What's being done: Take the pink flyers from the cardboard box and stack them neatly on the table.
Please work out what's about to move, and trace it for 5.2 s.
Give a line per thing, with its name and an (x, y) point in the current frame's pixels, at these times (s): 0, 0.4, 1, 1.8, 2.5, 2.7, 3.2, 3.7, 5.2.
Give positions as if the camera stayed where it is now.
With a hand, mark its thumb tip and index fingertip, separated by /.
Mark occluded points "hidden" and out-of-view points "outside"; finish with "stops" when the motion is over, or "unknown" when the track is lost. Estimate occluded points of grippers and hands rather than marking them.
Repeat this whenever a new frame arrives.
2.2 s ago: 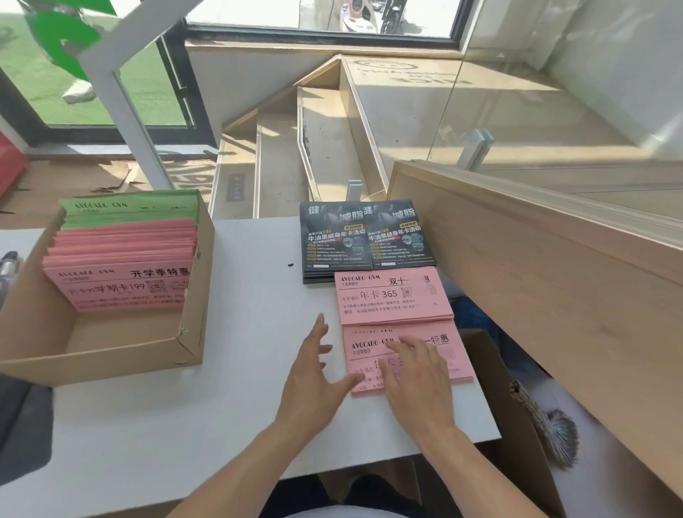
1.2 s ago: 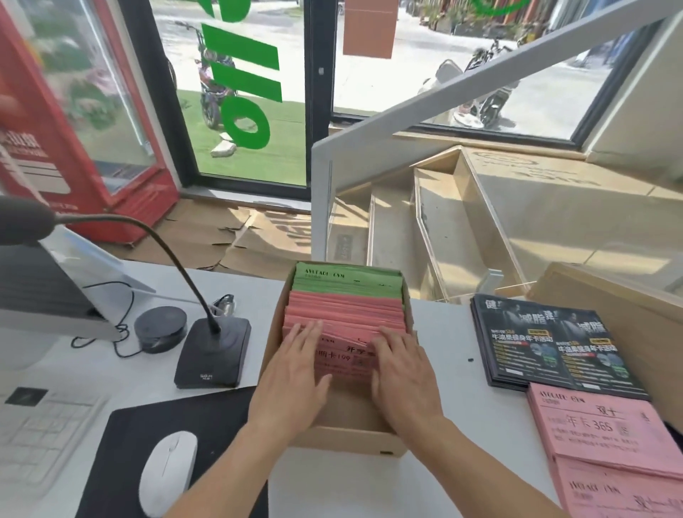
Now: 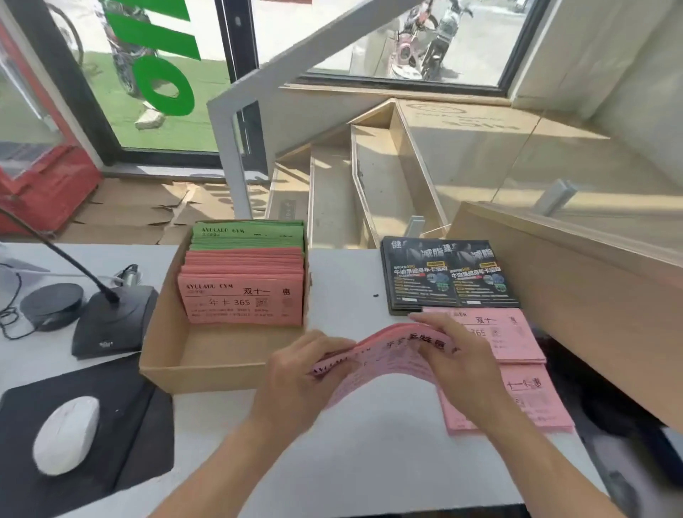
bunch of pink back-to-school flyers: (384, 358) (381, 418) (401, 447) (502, 404) (500, 396) (500, 397) (507, 394) stops
bunch of pink Double Eleven flyers: (242, 300) (242, 300) (242, 300) (242, 300) (242, 300) (242, 300) (242, 300) (247, 301) (490, 453)
left hand: (353, 360)/(350, 344) (340, 422)/(342, 395) (342, 441)/(343, 411) (477, 433)/(425, 366) (489, 438)/(469, 360) (497, 432)/(465, 365) (353, 368)/(353, 338) (224, 323)/(208, 268) (444, 454)/(458, 443)
right hand: (417, 346)/(409, 319) (428, 408)/(419, 373) (456, 424)/(450, 392) (551, 407)/(551, 375) (541, 424)/(526, 387) (538, 421)/(523, 383) (450, 374)/(433, 351) (269, 298)/(269, 263) (540, 449)/(545, 426)

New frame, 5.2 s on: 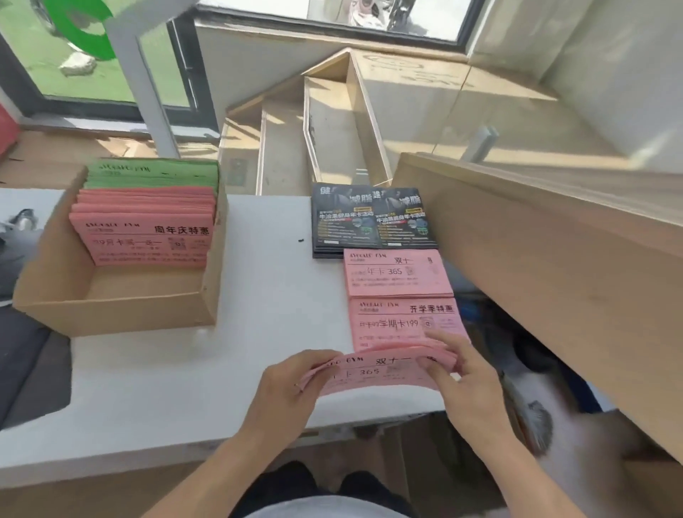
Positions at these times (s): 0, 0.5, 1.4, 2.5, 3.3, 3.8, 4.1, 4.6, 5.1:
bunch of pink Double Eleven flyers: (379, 368) (403, 372) (405, 329) (411, 324) stops
bunch of pink anniversary flyers: (144, 240) (144, 240) (144, 240) (144, 240) (144, 240) (145, 239) (144, 238) (126, 220) (246, 288)
left hand: (332, 370)/(343, 358) (348, 371)/(358, 346) (390, 364)/(341, 294) (300, 328)/(303, 283) (120, 251)/(104, 198) (110, 249)/(109, 223) (112, 248)/(108, 213) (86, 228)/(91, 214) (195, 290)/(197, 279)
right hand: (420, 360)/(422, 339) (451, 372)/(452, 352) (444, 331)/(454, 303) (391, 327)/(382, 302) (179, 241)/(178, 208) (175, 246)/(170, 213) (175, 244)/(173, 226) (168, 221)/(150, 204) (298, 292)/(289, 265)

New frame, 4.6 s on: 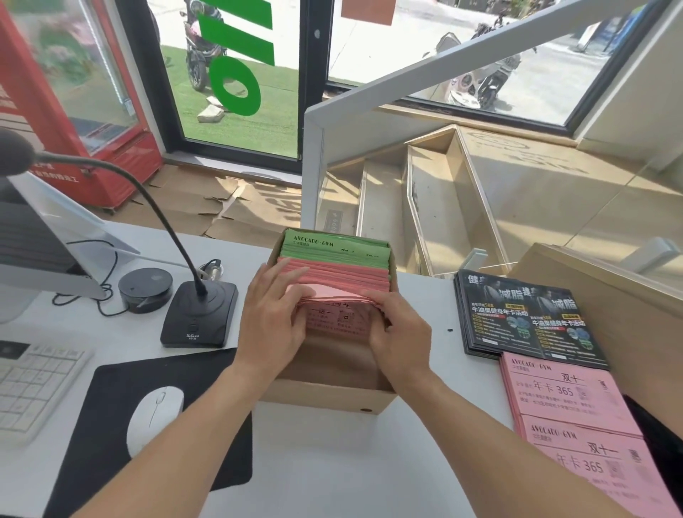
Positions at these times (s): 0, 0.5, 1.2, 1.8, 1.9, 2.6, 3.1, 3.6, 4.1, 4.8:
bunch of pink anniversary flyers: (337, 303) (479, 415) (458, 499) outside outside outside outside outside outside outside
left hand: (298, 303)/(308, 293) (434, 409)/(437, 398) (401, 495)/(412, 479) (446, 506)/(462, 478) (447, 506)/(465, 476) outside/(547, 474) outside/(596, 503) outside/(603, 502) outside/(555, 481) (310, 326)/(310, 274)
right hand: (371, 310)/(362, 293) (515, 421)/(519, 395) (506, 503)/(496, 485) outside/(553, 514) outside/(573, 510) outside outside outside outside/(578, 490) (356, 330)/(361, 287)

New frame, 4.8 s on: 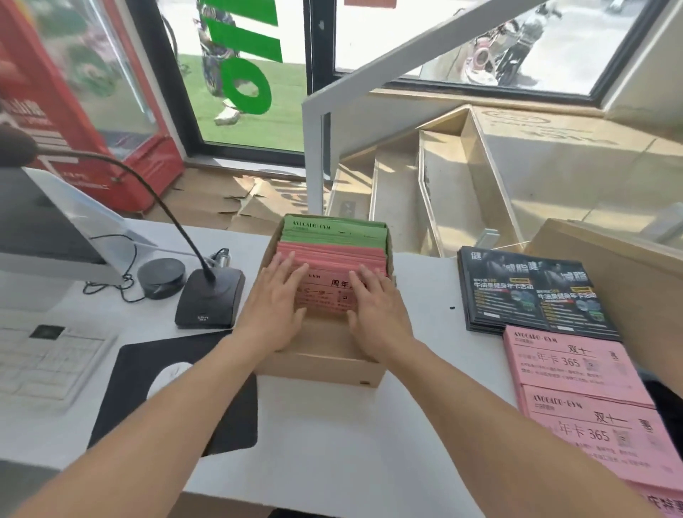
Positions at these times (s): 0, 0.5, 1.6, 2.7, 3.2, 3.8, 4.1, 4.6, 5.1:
bunch of pink anniversary flyers: (326, 290) (329, 302) (520, 461) outside outside outside outside hidden hidden
left hand: (306, 304)/(304, 254) (303, 304)/(297, 256) (463, 453)/(470, 440) outside/(605, 494) outside/(607, 469) (514, 496)/(511, 445) (369, 375)/(366, 335) (314, 315)/(307, 265) (318, 309)/(296, 260)
right hand: (351, 306)/(355, 266) (363, 313)/(357, 300) (568, 465)/(568, 444) outside outside/(674, 514) (547, 482)/(544, 442) (407, 366)/(403, 336) (356, 302)/(359, 264) (358, 297)/(347, 292)

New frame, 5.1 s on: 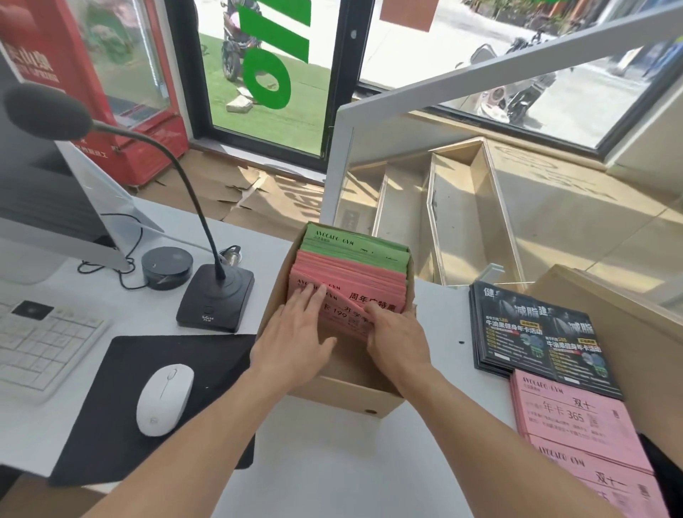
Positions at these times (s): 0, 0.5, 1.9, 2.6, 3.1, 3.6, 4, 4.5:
bunch of pink back-to-school flyers: (341, 311) (355, 312) outside outside outside outside outside outside
left hand: (337, 330)/(320, 274) (313, 335)/(332, 310) outside/(539, 485) outside outside outside outside outside
right hand: (378, 323)/(366, 315) (422, 332)/(405, 310) outside outside outside outside outside outside

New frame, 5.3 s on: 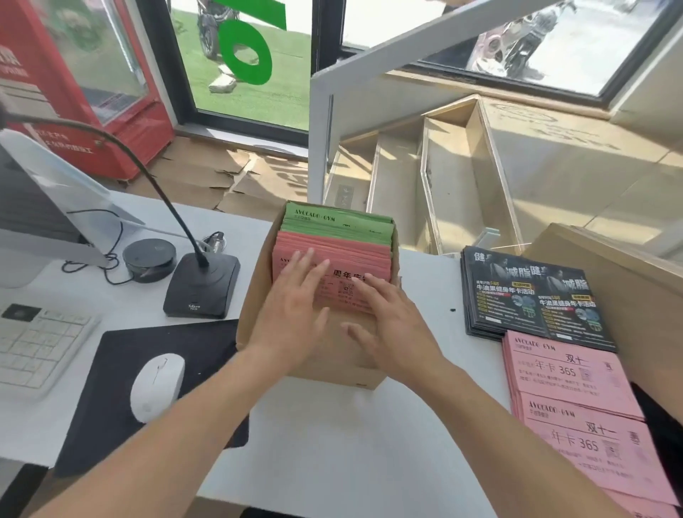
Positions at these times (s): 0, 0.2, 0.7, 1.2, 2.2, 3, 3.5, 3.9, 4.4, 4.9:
bunch of pink anniversary flyers: (331, 281) (331, 281) (332, 287) (337, 269) (434, 480) outside outside outside outside outside
left hand: (326, 306)/(324, 255) (314, 296)/(311, 240) (313, 288)/(310, 249) (303, 280)/(304, 262) (387, 484)/(389, 461) outside/(558, 469) outside/(520, 460) outside/(555, 480) (567, 512)/(528, 456) (362, 371)/(366, 342)
right hand: (343, 324)/(355, 275) (344, 298)/(358, 251) (360, 304)/(354, 294) (380, 287)/(366, 265) (484, 477)/(467, 450) outside outside outside outside/(617, 510) (422, 392)/(418, 357)

